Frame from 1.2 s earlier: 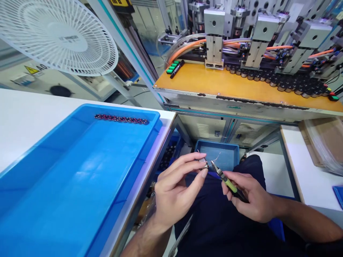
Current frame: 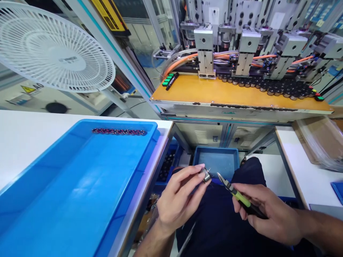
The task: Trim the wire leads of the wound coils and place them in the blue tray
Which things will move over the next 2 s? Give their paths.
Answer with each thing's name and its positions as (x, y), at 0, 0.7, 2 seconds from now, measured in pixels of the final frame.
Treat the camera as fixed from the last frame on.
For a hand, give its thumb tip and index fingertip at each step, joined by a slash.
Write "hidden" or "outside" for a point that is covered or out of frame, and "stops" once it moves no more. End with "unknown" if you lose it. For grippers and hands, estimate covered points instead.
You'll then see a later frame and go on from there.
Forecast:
green and black cutting pliers: (240, 198) (235, 199) (228, 170)
wound coil with wire leads: (206, 176) (204, 178) (182, 181)
left hand: (203, 180)/(206, 175) (202, 186)/(199, 179) (180, 189)/(178, 177)
right hand: (246, 216)/(227, 190) (246, 221)/(222, 188) (235, 179)/(219, 161)

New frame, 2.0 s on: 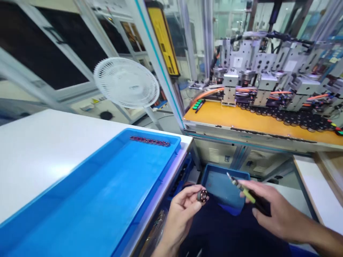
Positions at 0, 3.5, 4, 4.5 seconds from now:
left hand: (201, 204)/(199, 192) outside unknown

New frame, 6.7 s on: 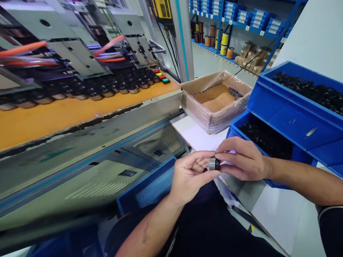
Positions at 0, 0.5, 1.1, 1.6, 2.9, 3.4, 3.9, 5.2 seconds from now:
silver metal stator core: (212, 164) (212, 164) (210, 166) (210, 167) (194, 172) (174, 156) (188, 159) (212, 166)
black plastic end cap: (217, 164) (217, 165) (215, 167) (215, 168) (198, 170) (170, 156) (185, 160) hidden
left hand: (221, 174)/(215, 154) (220, 175)/(215, 155) (218, 178)/(213, 157) (217, 179)/(212, 158) (199, 175)/(197, 167) (184, 162)/(169, 151) (195, 167)/(192, 150) (214, 172)/(207, 155)
right hand: (220, 168)/(215, 160) (220, 170)/(215, 161) (218, 172)/(214, 163) (217, 173)/(214, 164) (226, 153)/(218, 141) (278, 106)/(286, 101) (254, 108)/(249, 107) (223, 167)/(215, 164)

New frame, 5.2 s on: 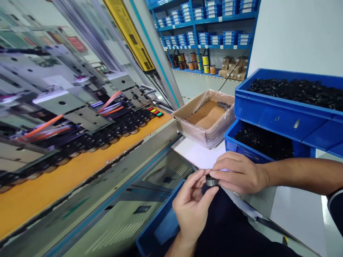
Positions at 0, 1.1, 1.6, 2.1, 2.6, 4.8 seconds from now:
silver metal stator core: (211, 181) (214, 185) (213, 185) (213, 180) (169, 163) hidden
left hand: (216, 186)/(204, 173) (216, 190)/(213, 178) (212, 189)/(212, 177) (206, 182)/(211, 170) (167, 166)/(167, 162) (219, 108)/(218, 105)
right hand: (220, 180)/(212, 179) (220, 187)/(215, 181) (219, 187)/(214, 181) (218, 180)/(213, 177) (218, 177)/(211, 172) (242, 147)/(242, 153)

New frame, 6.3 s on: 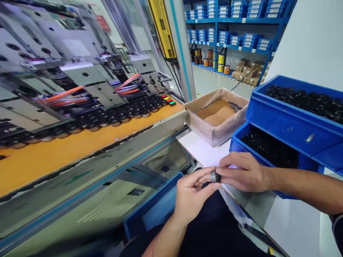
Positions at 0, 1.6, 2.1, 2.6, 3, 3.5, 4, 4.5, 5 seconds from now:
silver metal stator core: (213, 176) (206, 196) (186, 181) (180, 173) (210, 182) (212, 184) (218, 190) (216, 179) (215, 182)
black plastic end cap: (218, 176) (208, 190) (183, 182) (177, 174) hidden hidden hidden hidden hidden
black plastic end cap: hidden hidden hidden hidden (214, 183) (217, 184) (218, 186) (217, 173) (216, 177)
left hand: (221, 185)/(216, 167) (212, 200)/(208, 191) (200, 189)/(190, 173) (189, 182)/(185, 164) (220, 193)/(214, 174) (222, 194)/(216, 172) (226, 199)/(221, 181) (220, 189)/(220, 167) (209, 185)/(215, 171)
right hand: (222, 178)/(218, 175) (241, 164)/(231, 155) unknown

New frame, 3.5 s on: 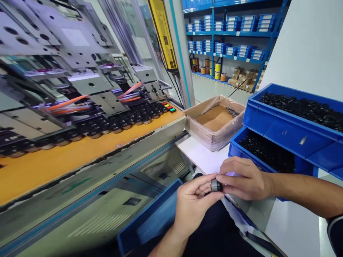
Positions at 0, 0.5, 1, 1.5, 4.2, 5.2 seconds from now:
silver metal stator core: (214, 186) (220, 191) (218, 180) (217, 184) hidden hidden
black plastic end cap: (219, 186) (220, 187) (219, 175) (217, 179) hidden hidden
left hand: (224, 195)/(217, 175) (228, 200)/(223, 182) (222, 190)/(221, 170) (211, 188)/(217, 174) (232, 108)/(230, 105) (214, 199)/(210, 181)
right hand: (223, 190)/(217, 183) (227, 193)/(221, 189) (224, 184)/(220, 181) (225, 186)/(220, 179) (249, 151)/(247, 156) (220, 190)/(214, 192)

